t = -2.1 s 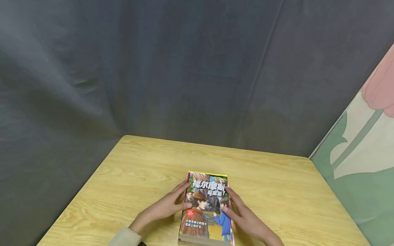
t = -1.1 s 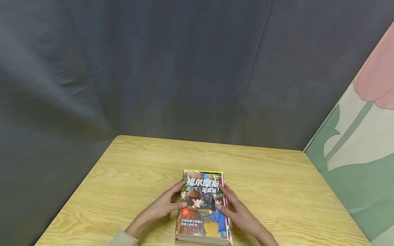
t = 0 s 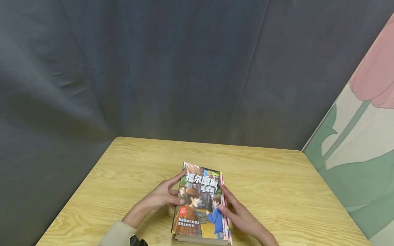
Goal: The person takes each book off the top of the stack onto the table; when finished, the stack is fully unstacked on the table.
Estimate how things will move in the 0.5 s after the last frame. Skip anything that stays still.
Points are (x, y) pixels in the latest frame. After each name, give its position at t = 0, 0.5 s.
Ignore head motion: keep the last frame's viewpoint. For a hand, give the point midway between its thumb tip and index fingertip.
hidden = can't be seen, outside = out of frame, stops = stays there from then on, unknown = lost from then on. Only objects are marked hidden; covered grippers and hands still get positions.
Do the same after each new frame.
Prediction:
Sherlock Holmes book with boy in blue on cover: (199, 202) (185, 180)
left hand: (190, 185) (175, 166)
right hand: (224, 194) (222, 204)

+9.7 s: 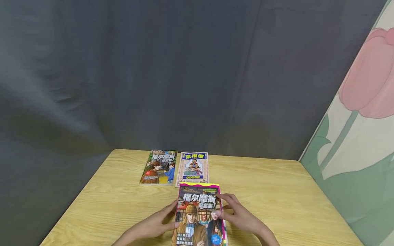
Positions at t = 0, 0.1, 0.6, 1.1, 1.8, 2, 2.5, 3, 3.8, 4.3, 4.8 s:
dark Sherlock Holmes book with detective in tan coat: (199, 218) (199, 218) (206, 222) (214, 222) (217, 217) (219, 210) (224, 193) (227, 180) (229, 170) (228, 165) (226, 168)
left hand: (184, 209) (184, 210) (187, 216) stops
right hand: (220, 203) (219, 202) (224, 204) (233, 213) (235, 203) (237, 197) (244, 183) (245, 169) (248, 159) (246, 155) (241, 159)

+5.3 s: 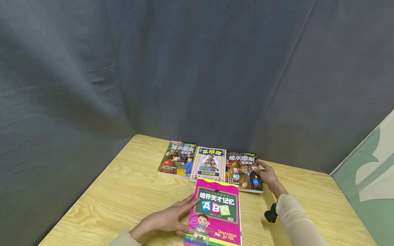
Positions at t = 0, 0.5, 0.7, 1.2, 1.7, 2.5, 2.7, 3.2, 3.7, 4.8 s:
magenta ABC book with rainbow stripes: (215, 213) (215, 213) (215, 213) (215, 213) (231, 220) (240, 220) (239, 219) (244, 216) (257, 205) (286, 178)
right hand: (260, 166) (263, 170) (263, 171) (244, 193) (243, 200) (251, 204) (253, 205) (260, 200) (278, 186) (304, 164)

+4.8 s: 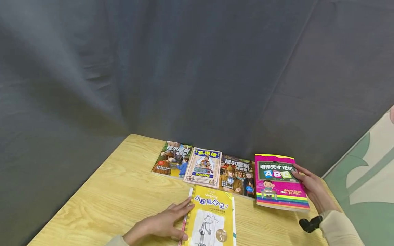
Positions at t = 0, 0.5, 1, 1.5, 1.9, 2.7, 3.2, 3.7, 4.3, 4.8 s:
yellow Diary of a Wimpy Kid book: (209, 221) (209, 221) (209, 221) (209, 221) (209, 221) (211, 225) (220, 228) (239, 234) (270, 238) (266, 236)
right hand: (299, 167) (296, 168) (291, 172) (289, 173) (279, 170) (232, 209) (240, 214) (256, 224) (286, 227) (283, 226)

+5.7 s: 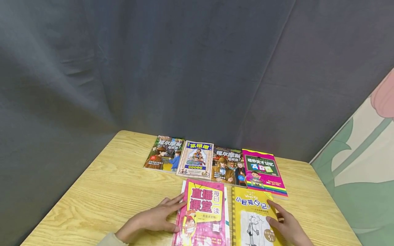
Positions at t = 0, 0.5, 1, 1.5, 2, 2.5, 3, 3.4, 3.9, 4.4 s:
pink book with yellow title panel and cheering cartoon child: (203, 215) (203, 215) (203, 215) (206, 213) (205, 213) (201, 210) (186, 201) (165, 197) (150, 203) hidden
left hand: (189, 215) (189, 215) (192, 206) (196, 194) (200, 195) (192, 187) (178, 177) (158, 175) (146, 180) unknown
right hand: (270, 209) (249, 203) (228, 208) (229, 210) stops

